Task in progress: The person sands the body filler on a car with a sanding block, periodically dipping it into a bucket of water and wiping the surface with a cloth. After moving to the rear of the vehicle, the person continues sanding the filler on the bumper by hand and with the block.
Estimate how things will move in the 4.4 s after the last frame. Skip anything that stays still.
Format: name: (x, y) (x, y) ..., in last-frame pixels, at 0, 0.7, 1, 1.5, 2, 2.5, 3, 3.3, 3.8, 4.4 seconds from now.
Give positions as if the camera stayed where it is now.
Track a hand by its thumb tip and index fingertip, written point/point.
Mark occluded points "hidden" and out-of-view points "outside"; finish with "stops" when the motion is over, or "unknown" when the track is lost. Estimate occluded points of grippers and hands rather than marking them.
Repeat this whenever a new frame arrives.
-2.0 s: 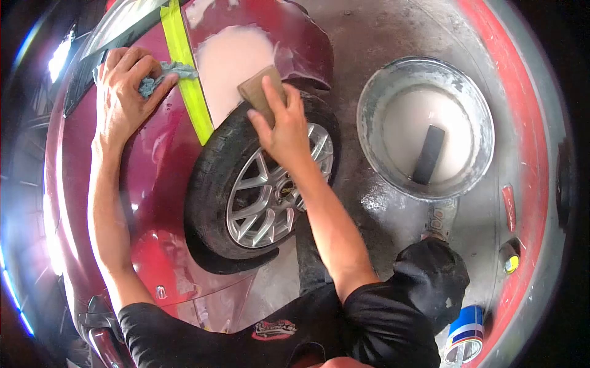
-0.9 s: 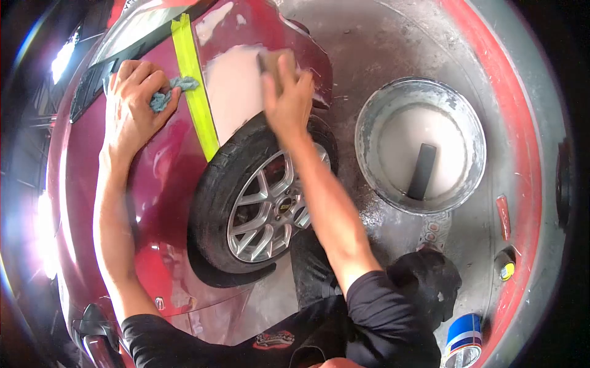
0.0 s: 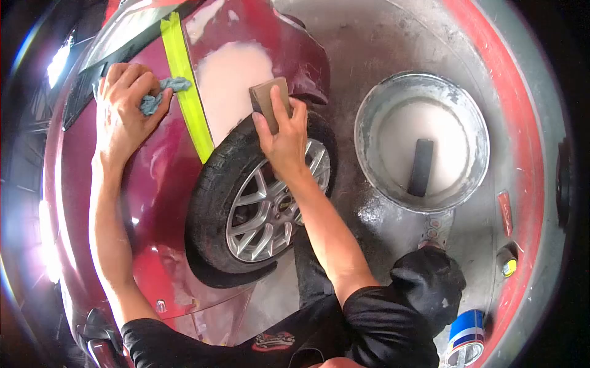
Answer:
sanding block wrapped in brown sandpaper: (273, 105) (282, 66) (291, 50) (285, 71) (266, 104) (273, 87) (293, 69) (258, 101) (245, 75) (241, 95)
right hand: (255, 117)/(273, 89) (265, 65)/(285, 48) (277, 45)/(296, 31) (266, 75)/(287, 47) (251, 111)/(271, 78) (257, 94)/(277, 65) (276, 70)/(297, 51) (241, 114)/(258, 79) (228, 84)/(247, 51) (225, 110)/(241, 71)

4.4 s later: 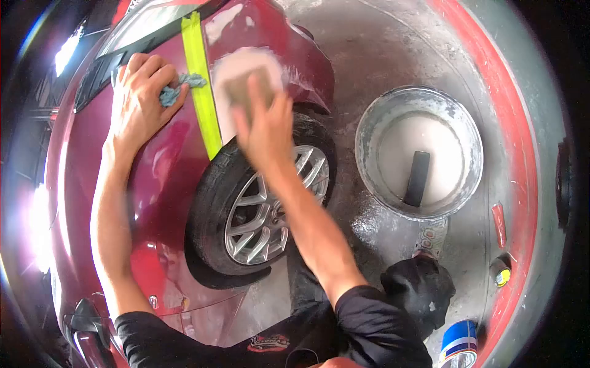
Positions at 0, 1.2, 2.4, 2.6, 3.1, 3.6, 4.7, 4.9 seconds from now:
sanding block wrapped in brown sandpaper: (252, 98) (284, 92) (276, 100) (288, 63) (276, 65) (252, 98) (285, 67) (264, 112)
right hand: (236, 111)/(254, 75) (266, 99)/(286, 75) (261, 107)/(282, 79) (273, 64)/(291, 43) (261, 67)/(279, 46) (235, 112)/(253, 80) (270, 68)/(289, 49) (247, 129)/(266, 95)

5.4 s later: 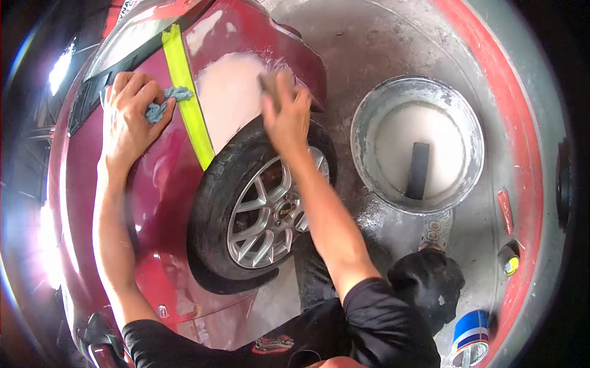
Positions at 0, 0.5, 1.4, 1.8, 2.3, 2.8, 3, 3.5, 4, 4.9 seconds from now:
sanding block wrapped in brown sandpaper: (277, 93) (288, 73) (248, 94) (240, 96) (225, 133) (245, 88) (241, 102) (232, 125) (256, 95) (290, 86)
right hand: (262, 100)/(281, 75) (277, 71)/(294, 54) (233, 101)/(250, 70) (223, 109)/(239, 74) (209, 148)/(220, 110) (228, 96)/(244, 67) (225, 112)/(241, 79) (216, 143)/(228, 105) (240, 102)/(258, 72) (272, 88)/(293, 70)

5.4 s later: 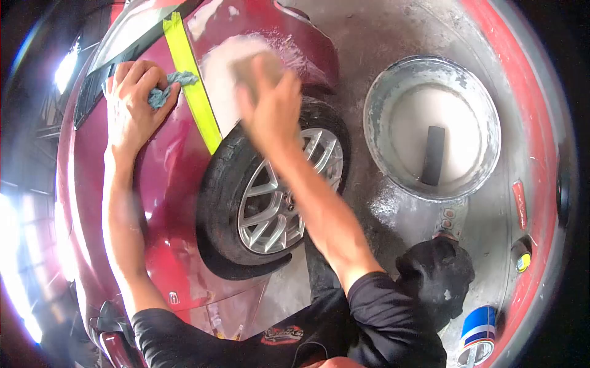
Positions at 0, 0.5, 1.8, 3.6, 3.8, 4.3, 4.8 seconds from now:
sanding block wrapped in brown sandpaper: (259, 81) (231, 114) (285, 63) (468, 109) (439, 103) (404, 97) (413, 98)
small blue cloth: (167, 89) (167, 90) (167, 89) hidden hidden (416, 159) (416, 159)
left hand: (171, 85)/(158, 85) (173, 86)/(161, 86) (174, 84)/(162, 80) (421, 120)/(421, 117) (389, 109)/(386, 106) (284, 115)/(288, 63) (279, 118)/(280, 68)
right hand: (240, 90)/(258, 58) (217, 136)/(227, 95) (266, 68)/(285, 43) (500, 83)/(486, 77) (473, 68)/(460, 66) (427, 57)/(420, 58) (438, 59)/(431, 60)

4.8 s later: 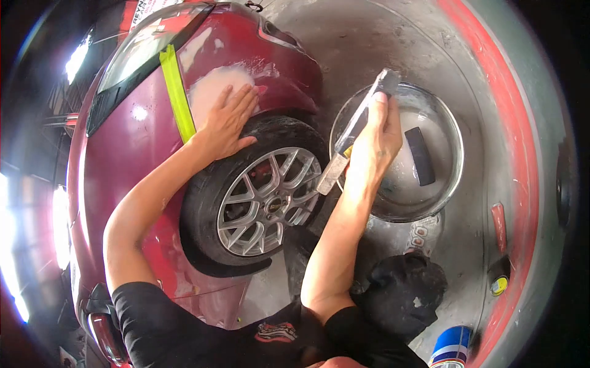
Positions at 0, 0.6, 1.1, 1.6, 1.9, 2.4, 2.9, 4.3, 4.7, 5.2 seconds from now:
sanding block wrapped in brown sandpaper: (360, 127) (350, 134) (343, 126) (252, 151) (306, 128) (279, 139) (228, 111) (204, 101) (203, 91) (206, 105)
left hand: (253, 139)/(256, 95) (242, 161)/(241, 114) (253, 141)/(248, 95) (219, 168)/(200, 118) (261, 125)/(259, 79) (223, 147)/(222, 94) (159, 117)/(148, 86) (152, 102)/(151, 89) stops
right hand: (382, 90)/(387, 89) (365, 97)/(375, 96) (350, 90)/(365, 87) (246, 127)/(260, 104) (301, 102)/(319, 85) (272, 116)/(288, 101) (216, 123)/(223, 92) (196, 119)/(197, 90) (195, 109)/(194, 81) (197, 117)/(196, 90)

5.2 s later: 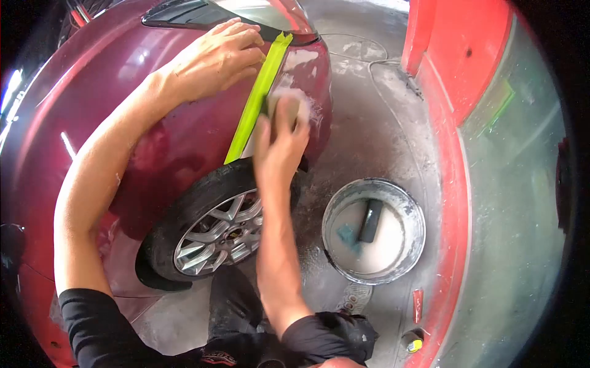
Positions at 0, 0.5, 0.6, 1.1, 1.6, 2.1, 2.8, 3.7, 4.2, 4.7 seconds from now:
sanding block wrapped in brown sandpaper: (284, 116) (292, 97) (296, 96) (272, 139) (287, 119) (308, 114) (307, 119) (296, 133) (308, 177) (328, 201)
left hand: (253, 70)/(261, 56) (251, 69)/(259, 56) (250, 68)/(259, 55) (248, 69)/(257, 56) (251, 71)/(261, 59) (252, 72)/(266, 59) (252, 75)/(266, 63) (254, 76)/(267, 64) (251, 128)/(276, 90) (306, 165)/(329, 137)
right hand: (264, 118)/(287, 96) (270, 105)/(291, 84) (273, 102)/(295, 81) (260, 132)/(281, 109) (268, 122)/(292, 101) (292, 109)/(315, 98) (291, 114)/(315, 102) (282, 132)/(306, 118) (330, 158)/(323, 154) (358, 185)/(340, 173)

